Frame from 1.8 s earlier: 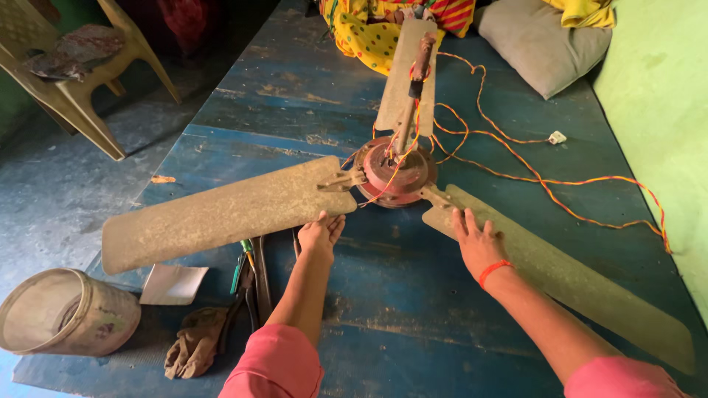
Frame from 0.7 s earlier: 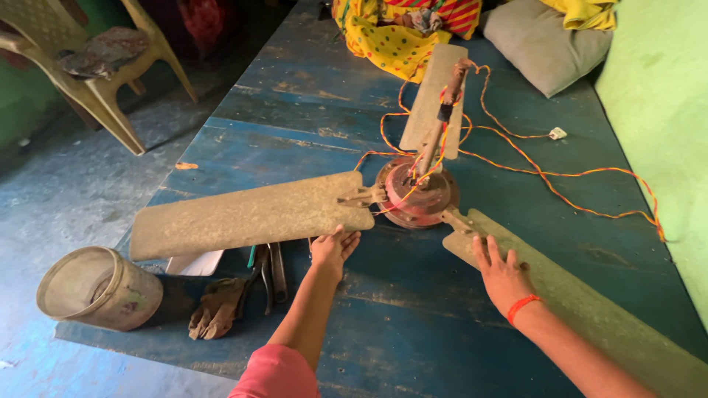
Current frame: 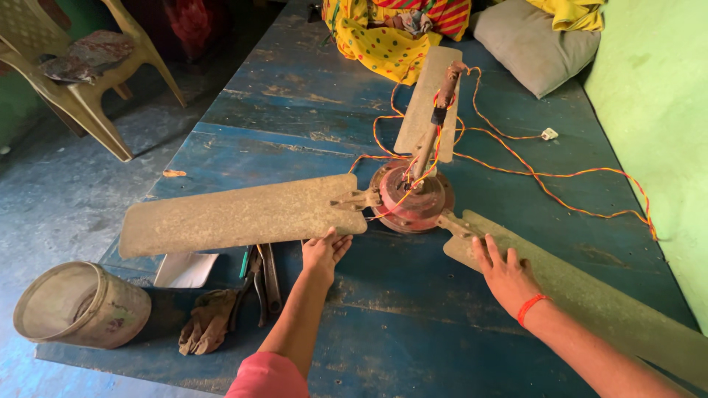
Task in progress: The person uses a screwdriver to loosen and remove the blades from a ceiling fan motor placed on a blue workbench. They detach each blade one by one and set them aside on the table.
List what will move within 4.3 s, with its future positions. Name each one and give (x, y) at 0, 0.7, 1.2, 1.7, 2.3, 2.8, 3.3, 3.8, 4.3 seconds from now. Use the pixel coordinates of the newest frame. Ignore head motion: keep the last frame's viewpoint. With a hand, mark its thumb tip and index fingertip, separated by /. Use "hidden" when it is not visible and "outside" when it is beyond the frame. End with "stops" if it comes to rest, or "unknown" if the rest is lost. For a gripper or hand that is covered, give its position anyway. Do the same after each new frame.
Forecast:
black-handled screwdriver: (303, 248) (303, 248) (303, 248) (303, 248) (328, 274) (398, 256) (400, 202) (387, 237) (413, 195)
left hand: (332, 228)/(339, 232) (330, 222)/(336, 225) (330, 226)/(337, 229) (343, 247)/(346, 251) (342, 278)/(328, 259) (406, 236)/(406, 243) (401, 172)/(404, 199) (394, 236)/(397, 230) (417, 206)/(416, 193)
right hand: (504, 271)/(480, 237) (493, 274)/(478, 241) (477, 270)/(469, 237) (484, 280)/(469, 238) (469, 290)/(472, 241) (466, 270)/(474, 237) (463, 277)/(473, 244) (454, 278)/(474, 236) (455, 276)/(471, 234)

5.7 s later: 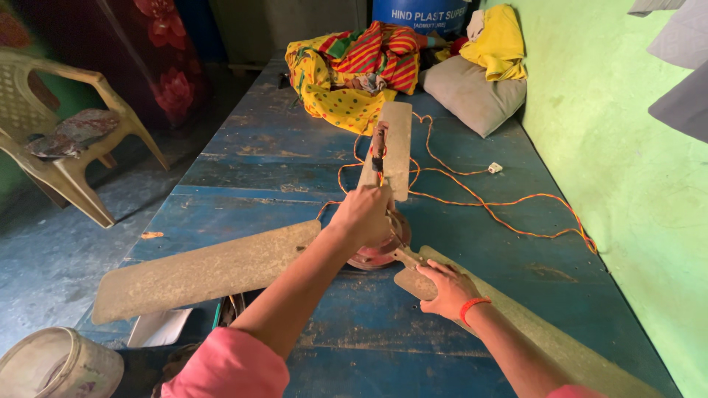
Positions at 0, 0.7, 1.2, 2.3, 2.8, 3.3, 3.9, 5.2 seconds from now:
black-handled screwdriver: (389, 221) (396, 207) (404, 201) (399, 204) (395, 200) stops
left hand: (382, 220)/(386, 209) (383, 197)/(390, 186) (401, 198)/(407, 180) (399, 179)/(403, 169) (390, 183)/(394, 172) (393, 184)/(398, 170) (383, 196)/(390, 180) (383, 183)/(398, 164)
right hand: (422, 306)/(420, 266) (423, 308)/(419, 267) (424, 306)/(421, 266) (433, 303)/(421, 265) (423, 302)/(424, 265) (473, 275)/(487, 280) (469, 276)/(482, 283) (467, 277)/(481, 283)

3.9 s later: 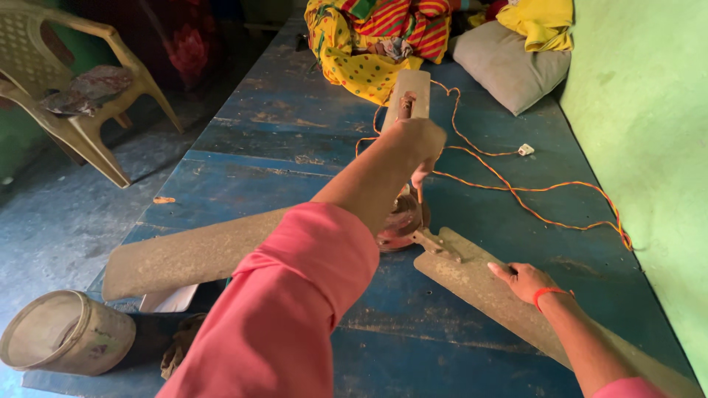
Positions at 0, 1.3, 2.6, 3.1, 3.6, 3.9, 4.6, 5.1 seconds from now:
black-handled screwdriver: (419, 184) (421, 179) (419, 178) (425, 177) (427, 178) (424, 179) (411, 179) (403, 189)
left hand: (409, 177)/(417, 161) (410, 164)/(427, 143) (423, 153)/(425, 142) (420, 165)/(428, 151) (445, 168)/(437, 150) (421, 182)/(425, 156) (408, 179)/(406, 163) (397, 185)/(394, 172)

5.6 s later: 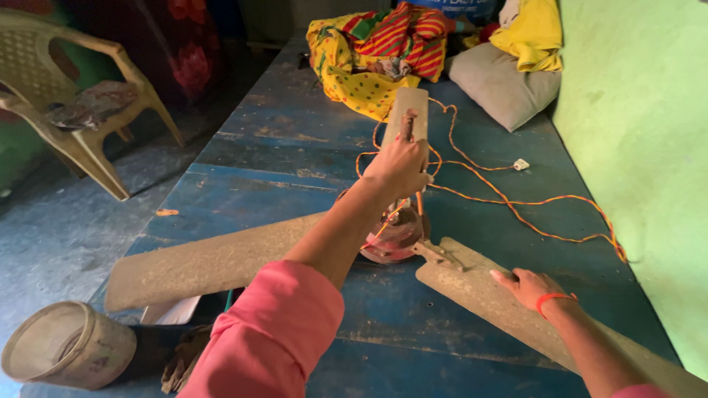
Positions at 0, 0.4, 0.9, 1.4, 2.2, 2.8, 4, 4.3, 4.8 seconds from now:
black-handled screwdriver: (418, 192) (417, 195) (423, 189) (411, 187) (422, 182) (418, 183) (428, 180) (430, 183) (419, 177)
left hand: (427, 180)/(420, 166) (413, 173)/(423, 153) (433, 176)/(417, 157) (418, 164)/(411, 144) (430, 167)/(429, 142) (420, 173)/(420, 146) (423, 166)/(436, 129) (440, 171)/(425, 151) (414, 158)/(426, 129)

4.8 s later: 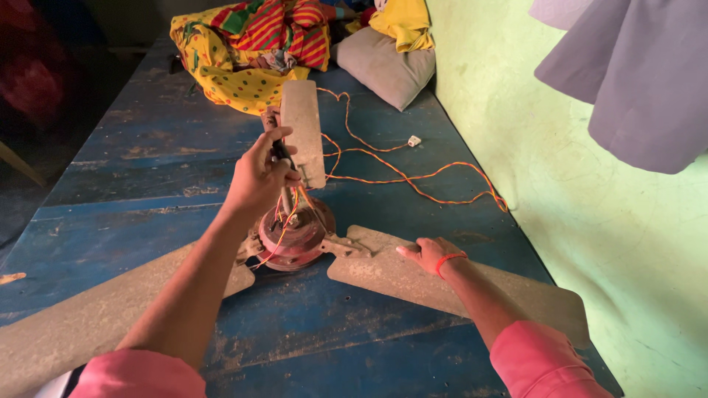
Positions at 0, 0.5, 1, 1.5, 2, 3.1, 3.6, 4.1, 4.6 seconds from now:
black-handled screwdriver: (295, 179) (307, 189) (303, 185) (314, 193) (318, 190) (318, 190) (318, 189) (321, 188) (311, 187)
left hand: (285, 161)/(291, 129) (313, 172)/(285, 165) (295, 167)/(300, 139) (326, 176)/(302, 161) (330, 176)/(308, 162) (325, 177)/(312, 153) (327, 173)/(321, 152) (324, 173)/(313, 166) (315, 168)/(302, 137)

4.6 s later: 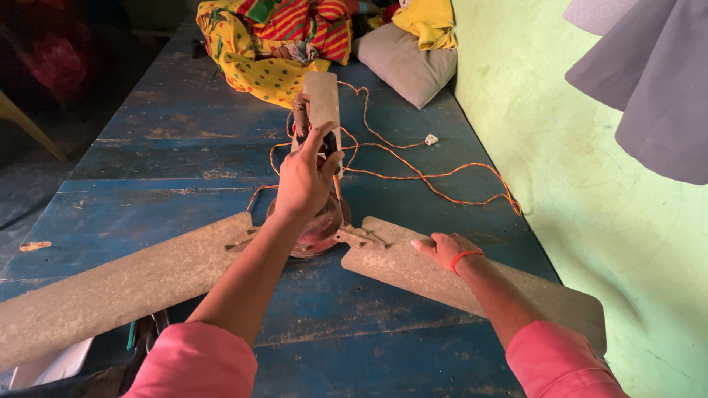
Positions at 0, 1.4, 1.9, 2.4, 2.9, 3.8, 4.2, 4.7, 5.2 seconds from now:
left hand: (340, 155)/(330, 123) (352, 158)/(346, 125) (345, 150)/(347, 128) (346, 155)/(347, 129) (343, 159)/(325, 138) (350, 158)/(331, 141) (349, 151)/(346, 137) (339, 154)/(348, 130) (355, 157)/(342, 138)

